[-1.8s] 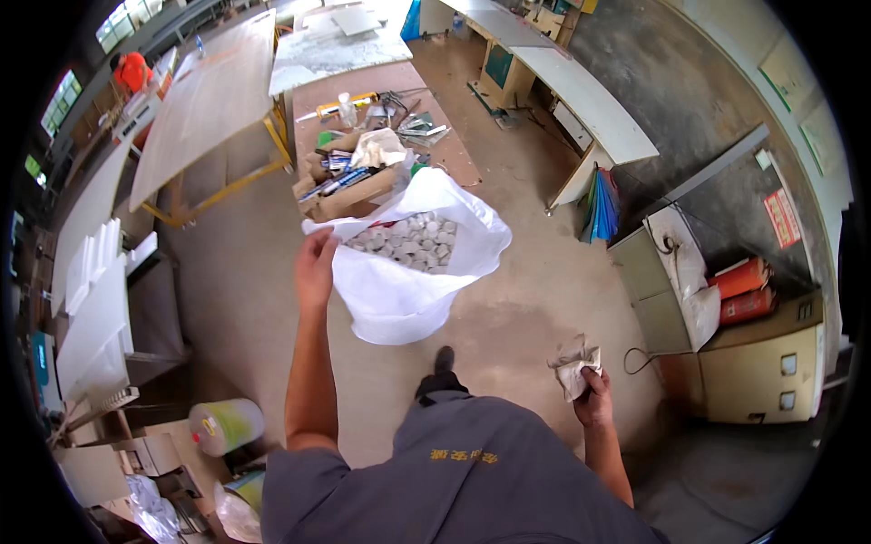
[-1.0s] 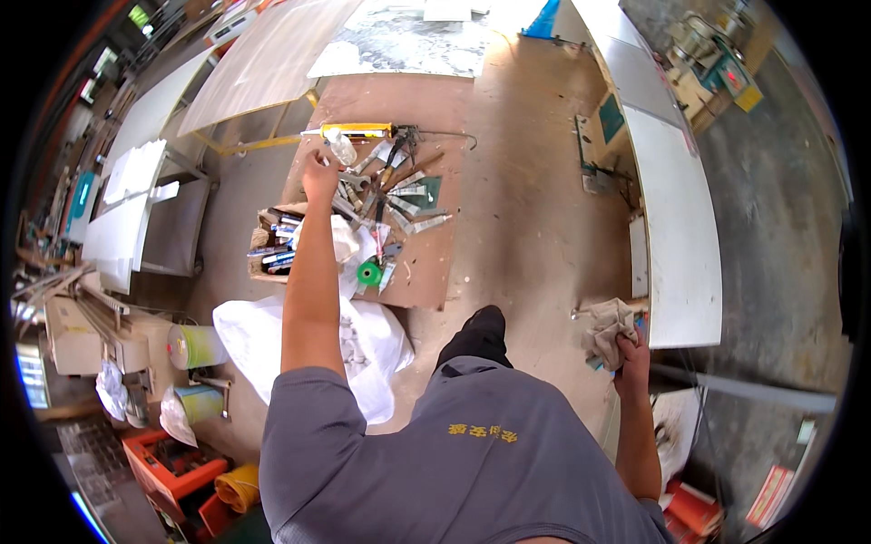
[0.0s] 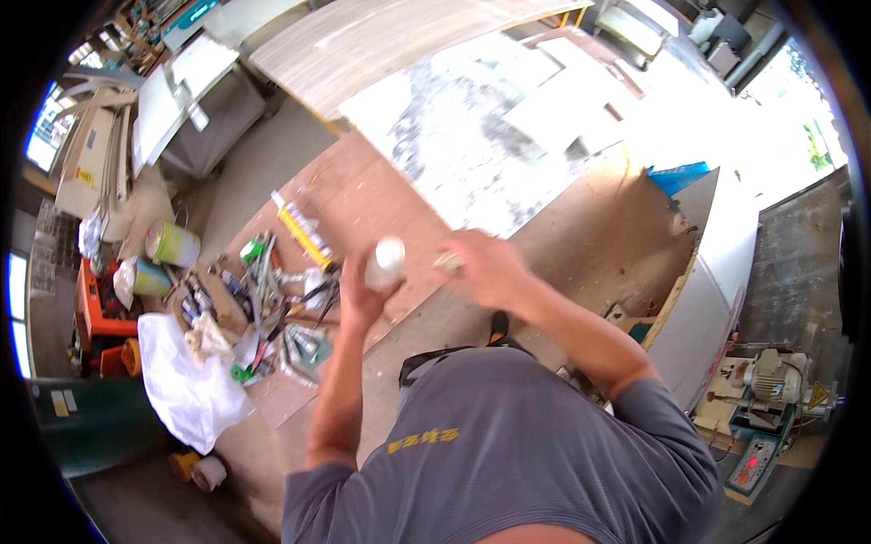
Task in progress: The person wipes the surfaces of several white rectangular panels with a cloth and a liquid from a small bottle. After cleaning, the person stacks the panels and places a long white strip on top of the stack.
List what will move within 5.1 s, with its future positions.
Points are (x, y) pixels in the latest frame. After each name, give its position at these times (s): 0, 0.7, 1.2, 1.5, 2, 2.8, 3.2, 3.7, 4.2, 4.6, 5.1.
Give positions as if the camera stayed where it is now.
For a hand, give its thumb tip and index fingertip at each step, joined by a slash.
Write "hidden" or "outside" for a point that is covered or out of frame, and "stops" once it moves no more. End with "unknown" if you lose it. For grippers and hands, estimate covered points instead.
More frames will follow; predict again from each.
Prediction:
beige wiping cloth: (449, 262) (420, 219) (407, 237) (417, 206) (437, 158) (419, 158) (421, 174) (493, 148) (515, 129) (495, 129) (543, 91)
small clear plastic bottle: (384, 267) (412, 273) (368, 285) (393, 237) (438, 179) (423, 184) (373, 220) (364, 228) stops
white bottle cap: (391, 250) (401, 246) (407, 243) stops
left hand: (396, 278)/(373, 248) (424, 290)/(405, 266) (386, 292)/(359, 280) (414, 251)/(379, 236) (450, 200)/(424, 178) (432, 204)/(414, 186) (389, 227)/(366, 221) (365, 267)/(343, 265) (521, 176)/(510, 174) (527, 164)/(514, 166) (522, 175)/(508, 179)
right hand: (435, 274)/(443, 254) (428, 254)/(421, 252) (414, 260)/(404, 259) (427, 207)/(410, 200) (451, 157)/(435, 155) (429, 169)/(416, 157) (430, 166)/(419, 167) (511, 133)/(499, 133) (525, 152)/(519, 128) (508, 150)/(496, 129) (542, 107)/(543, 90)

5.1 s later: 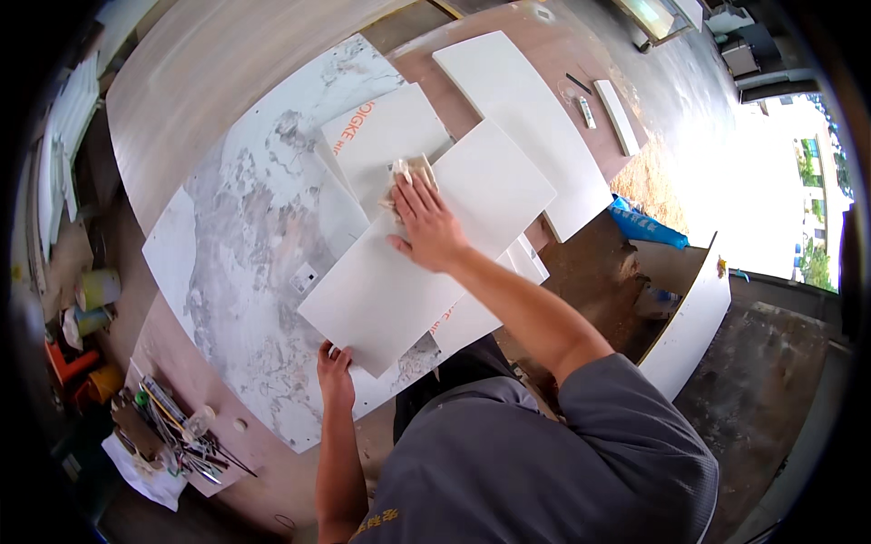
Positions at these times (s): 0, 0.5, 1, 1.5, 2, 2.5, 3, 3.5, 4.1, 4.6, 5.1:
beige wiping cloth: (411, 180) (466, 161) (531, 171) (345, 298) (427, 300) (512, 201) (561, 201) (573, 190) (541, 213) (550, 242) (433, 55)
white rectangular panel with printed film: (425, 252) (428, 249) (425, 244) (436, 245) (417, 252) (438, 233) (382, 247) (237, 333) (306, 301) stops
white rectangular panel with printed film: (531, 120) (531, 120) (531, 120) (531, 120) (531, 120) (531, 120) (531, 120) (531, 120) (531, 120) (540, 138) (534, 123)
left hand: (346, 350)/(336, 337) (340, 352)/(332, 337) (336, 352)/(331, 338) (331, 345)/(333, 331) (338, 325)/(349, 316) (358, 271)/(329, 242) (315, 285)/(303, 301) (244, 376)/(243, 397) (515, 294)/(511, 289) (541, 274)/(544, 266) (547, 260)/(545, 264)
right hand: (398, 222)/(411, 175) (440, 205)/(464, 165) (490, 206)/(519, 173) (361, 346)/(338, 305) (429, 354)/(410, 319) (505, 232)/(499, 210) (576, 198)/(566, 188) (553, 226)/(555, 194) (558, 245)/(533, 216) (579, 270)/(549, 247) (437, 97)/(426, 68)

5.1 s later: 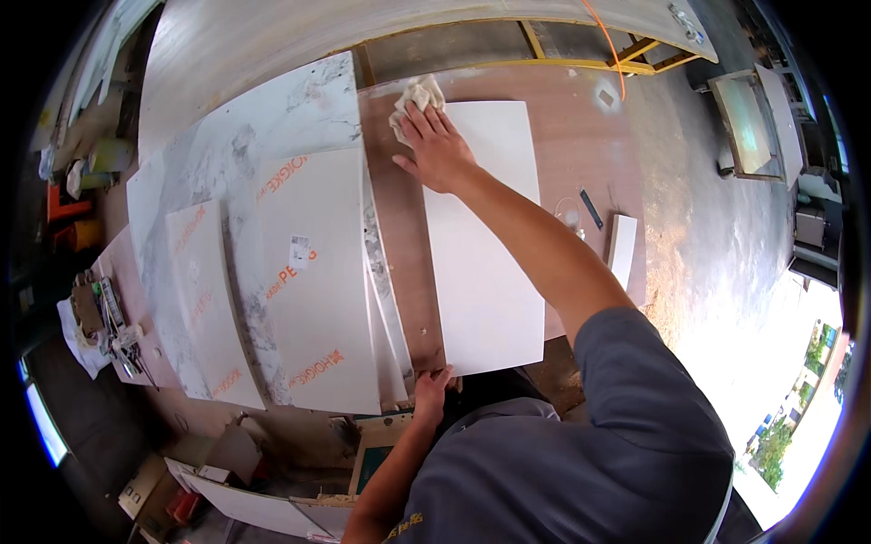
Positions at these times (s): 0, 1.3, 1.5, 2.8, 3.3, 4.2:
beige wiping cloth: (418, 105) (501, 337) (502, 332) (272, 376) (197, 196) (203, 186)
white rectangular panel with printed film: (485, 242) (486, 283) (480, 271) (196, 344) (203, 350) (182, 326)
left hand: (447, 368)/(447, 368) (416, 343)/(439, 346) (429, 344)/(444, 348) (207, 393)/(213, 392) (224, 410)/(228, 408) (185, 378)/(185, 379)
right hand: (397, 160)/(404, 119) (473, 384)/(475, 350) (480, 378)/(491, 345) (264, 370)/(269, 353) (196, 226)/(197, 191) (194, 214)/(199, 178)

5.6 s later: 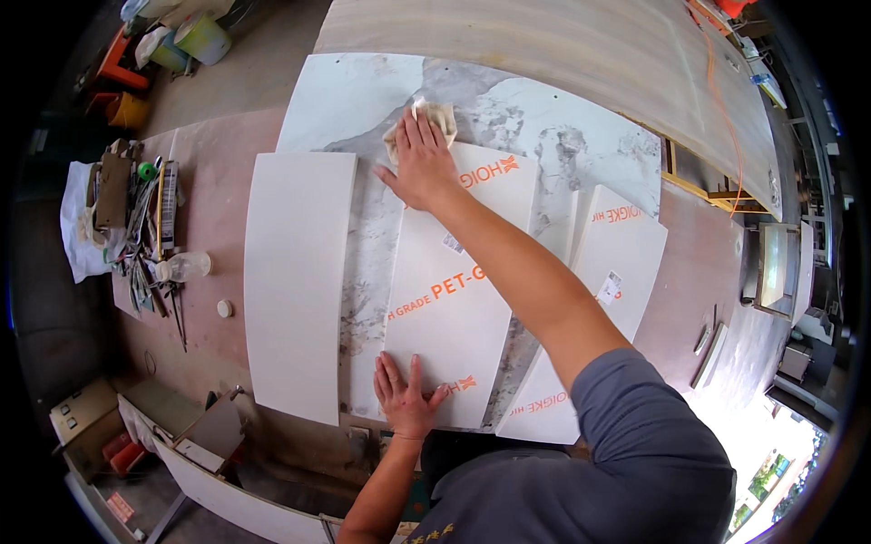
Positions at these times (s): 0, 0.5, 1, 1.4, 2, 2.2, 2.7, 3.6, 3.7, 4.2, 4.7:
beige wiping cloth: (421, 126) (462, 130) (536, 146) (490, 371) (393, 381) (428, 346) (391, 387) (564, 382) (585, 385) (543, 274) (582, 177)
white rectangular panel with printed film: (453, 286) (446, 284) (448, 282) (448, 291) (452, 312) stops
white rectangular panel with printed film: (297, 286) (297, 286) (297, 286) (297, 286) (297, 286) (299, 344) (285, 347) (432, 300) (431, 290) (406, 284) (406, 284)
white rectangular panel with printed film: (606, 292) (606, 292) (606, 292) (606, 292) (606, 292) (606, 292) (606, 292) (606, 292) (606, 292) (580, 322) (581, 320)
left hand: (447, 386)/(415, 359) (439, 386)/(409, 358) (434, 378)/(408, 349) (423, 378)/(394, 349) (309, 422)/(301, 413) (298, 408)/(301, 397) (283, 411)/(286, 390) (409, 430)/(402, 399) (414, 418)/(413, 396) (493, 425)/(481, 420) (497, 411)/(490, 417)
right hand: (378, 180)/(400, 130) (425, 163)/(456, 124) (487, 170)/(523, 136) (450, 400)/(484, 360) (389, 420)/(381, 376) (404, 397)/(405, 356) (398, 434)/(381, 401) (571, 394)/(572, 368) (582, 405)/(587, 377) (514, 319)/(534, 271) (535, 233)/(553, 186)

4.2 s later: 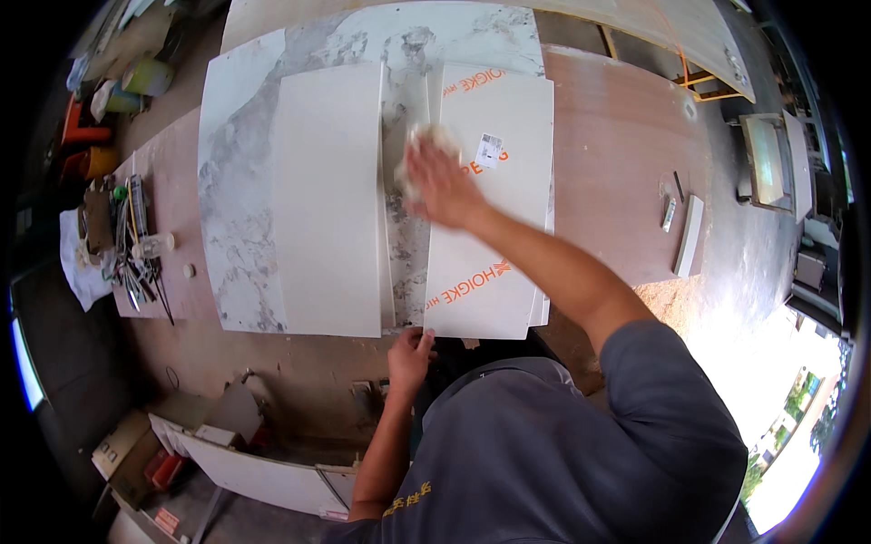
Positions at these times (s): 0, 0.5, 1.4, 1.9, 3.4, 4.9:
beige wiping cloth: (425, 160) (448, 65) (501, 74) (538, 73) (454, 299) (543, 311)
white rectangular panel with printed film: (490, 204) (491, 201) (479, 194) (479, 191) (484, 222) (496, 236)
left hand: (430, 332)/(424, 331) (434, 317)/(432, 326) (425, 323)/(425, 328) (420, 321)/(420, 327) (387, 287)/(424, 297) (427, 340)/(432, 342)
right hand: (409, 211)/(414, 159) (412, 127)/(420, 81) (463, 94)/(489, 60) (509, 106)/(536, 73) (455, 352)/(447, 312) (538, 274)/(538, 250)

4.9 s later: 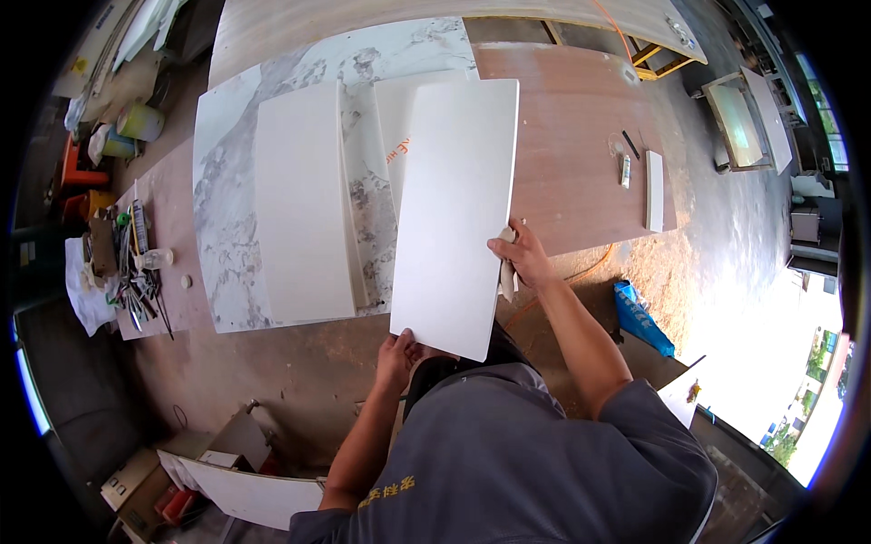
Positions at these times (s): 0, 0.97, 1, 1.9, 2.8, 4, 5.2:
beige wiping cloth: (508, 276) (446, 137) (454, 108) (410, 130) (497, 190) (407, 290) (358, 242)
white rectangular panel with printed film: (453, 215) (454, 220) (457, 219) (460, 227) (442, 226) (456, 219) (294, 208)
left hand: (405, 328)/(410, 330) (409, 331)/(410, 331) (409, 332)/(410, 332) (413, 343)/(411, 339) (405, 341)/(408, 339) (371, 325)/(414, 316) (266, 317)/(270, 299)
right hand: (494, 239)/(493, 220) (430, 179)/(439, 134) (427, 167)/(439, 124) (394, 149)/(413, 111) (469, 219)/(491, 173) (418, 338)/(402, 304) (346, 226)/(344, 212)

